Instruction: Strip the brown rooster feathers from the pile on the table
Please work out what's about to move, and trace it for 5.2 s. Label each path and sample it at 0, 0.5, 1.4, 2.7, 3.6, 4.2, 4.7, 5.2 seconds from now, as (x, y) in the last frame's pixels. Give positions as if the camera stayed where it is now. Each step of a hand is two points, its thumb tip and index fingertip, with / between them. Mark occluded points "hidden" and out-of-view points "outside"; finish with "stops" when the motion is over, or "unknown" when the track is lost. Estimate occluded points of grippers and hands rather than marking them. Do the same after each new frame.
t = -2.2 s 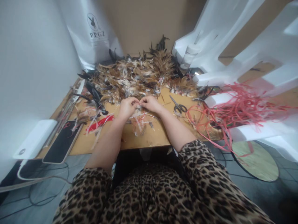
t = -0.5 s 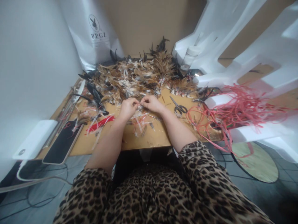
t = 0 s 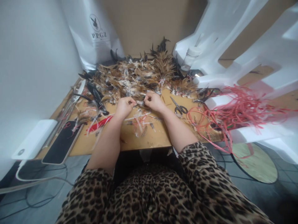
tied bundle of brown feathers: (140, 97) (140, 97) (136, 90) (140, 89) (139, 91) stops
left hand: (135, 104)/(135, 104) (136, 103)/(135, 103) (128, 93)/(129, 94) (141, 101)/(139, 101) (140, 100)/(138, 100) stops
right hand: (146, 101)/(146, 103) (145, 100)/(144, 101) (141, 94)/(141, 95) (140, 98)/(142, 99) stops

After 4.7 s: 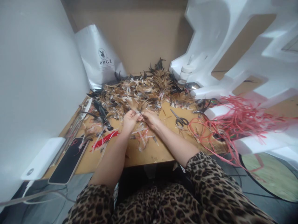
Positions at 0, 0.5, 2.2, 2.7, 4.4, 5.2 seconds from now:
tied bundle of brown feathers: (139, 107) (140, 106) (186, 101) (185, 99) hidden hidden
left hand: (141, 114)/(139, 114) (141, 114)/(139, 114) (143, 115)/(142, 115) (139, 113)/(138, 112) (131, 109)/(131, 109) (137, 112)/(137, 113)
right hand: (141, 113)/(143, 115) (141, 113)/(142, 114) (193, 102)/(195, 105) (193, 99)/(194, 98) (142, 150)/(144, 154) (148, 121)/(148, 121)

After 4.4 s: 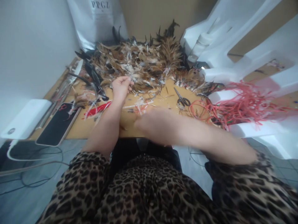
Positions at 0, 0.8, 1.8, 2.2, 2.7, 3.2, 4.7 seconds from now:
small bunch of brown and white feathers: hidden hidden (145, 89) (145, 87) (143, 83) (137, 82) (140, 85)
left hand: (131, 78)/(130, 78) (137, 83)/(137, 85) (144, 93)/(143, 95) (145, 88)/(143, 95) (142, 89)/(141, 89) (138, 84)/(137, 85) (142, 89)/(141, 88)
right hand: (142, 121)/(143, 125) (149, 95)/(148, 96) (150, 95)/(148, 96) (150, 89)/(148, 90) (150, 82)/(149, 82) (142, 93)/(141, 89) (143, 94)/(143, 93)

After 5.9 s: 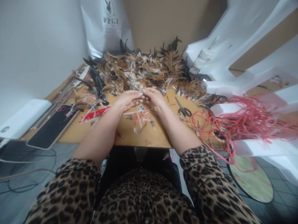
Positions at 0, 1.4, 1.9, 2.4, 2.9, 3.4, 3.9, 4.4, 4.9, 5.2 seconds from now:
small bunch of brown and white feathers: (141, 89) (135, 86) (136, 85) (138, 85) (136, 86) (137, 85) (139, 86) (143, 88) (135, 84) (134, 83)
left hand: (143, 95)/(143, 94) (137, 88)/(136, 89) (138, 90)/(137, 89) (141, 90)/(141, 89) (139, 89)/(139, 89) (139, 89)/(140, 88) (142, 91)/(142, 92) (146, 95)/(145, 95) (138, 88)/(137, 89) (137, 88)/(136, 89)
right hand: (142, 90)/(144, 91) (142, 93)/(142, 95) (155, 81)/(154, 82) (156, 84)/(153, 82) (141, 92)/(141, 92) (143, 92)/(144, 88) (142, 92)/(143, 91) (143, 90)/(146, 94) (154, 101)/(153, 100) (153, 99)/(153, 100)

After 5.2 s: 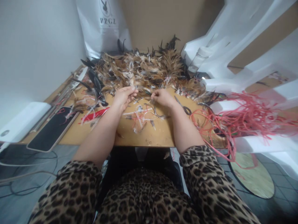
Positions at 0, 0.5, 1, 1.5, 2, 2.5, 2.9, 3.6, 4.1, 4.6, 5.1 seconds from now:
small bunch of brown and white feathers: (133, 83) (137, 87) (139, 88) (138, 87) (141, 88) (139, 85) (138, 86) (139, 88) (143, 93) (141, 88) (141, 89)
brown rooster feather: (148, 95) (148, 91) (145, 90) (145, 89) hidden hidden hidden hidden hidden hidden hidden
left hand: (136, 88)/(135, 89) (140, 92)/(139, 92) (141, 95)/(141, 92) (141, 92)/(140, 92) (144, 93)/(142, 93) (140, 89)/(139, 89) (141, 92)/(141, 91) (142, 93)/(141, 94) (146, 98)/(146, 98) (143, 93)/(142, 94) (142, 95)/(141, 94)
right hand: (152, 99)/(152, 100) (151, 90)/(153, 92) (147, 86)/(150, 89) (149, 85)/(148, 94) (142, 94)/(144, 98) (143, 89)/(145, 92) (142, 87)/(144, 90) (148, 84)/(149, 90) (149, 83)/(146, 90) (156, 78)/(152, 85) (147, 93)/(146, 88)

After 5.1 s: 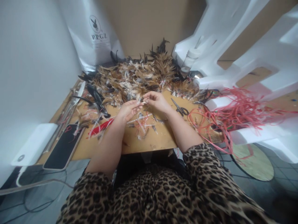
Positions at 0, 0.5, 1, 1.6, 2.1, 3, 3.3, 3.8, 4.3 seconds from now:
grey-brown rooster feather: (158, 119) (158, 119) (158, 119) (158, 119) (158, 119) (159, 118) (154, 114) (140, 98) hidden
right hand: (145, 102)/(144, 97) (145, 97)/(146, 94) (142, 99)/(144, 100) (151, 105)/(152, 106) (154, 119)/(158, 118) (156, 117)/(156, 117) (149, 108)/(150, 108) (140, 95)/(142, 97) (140, 97)/(141, 99)

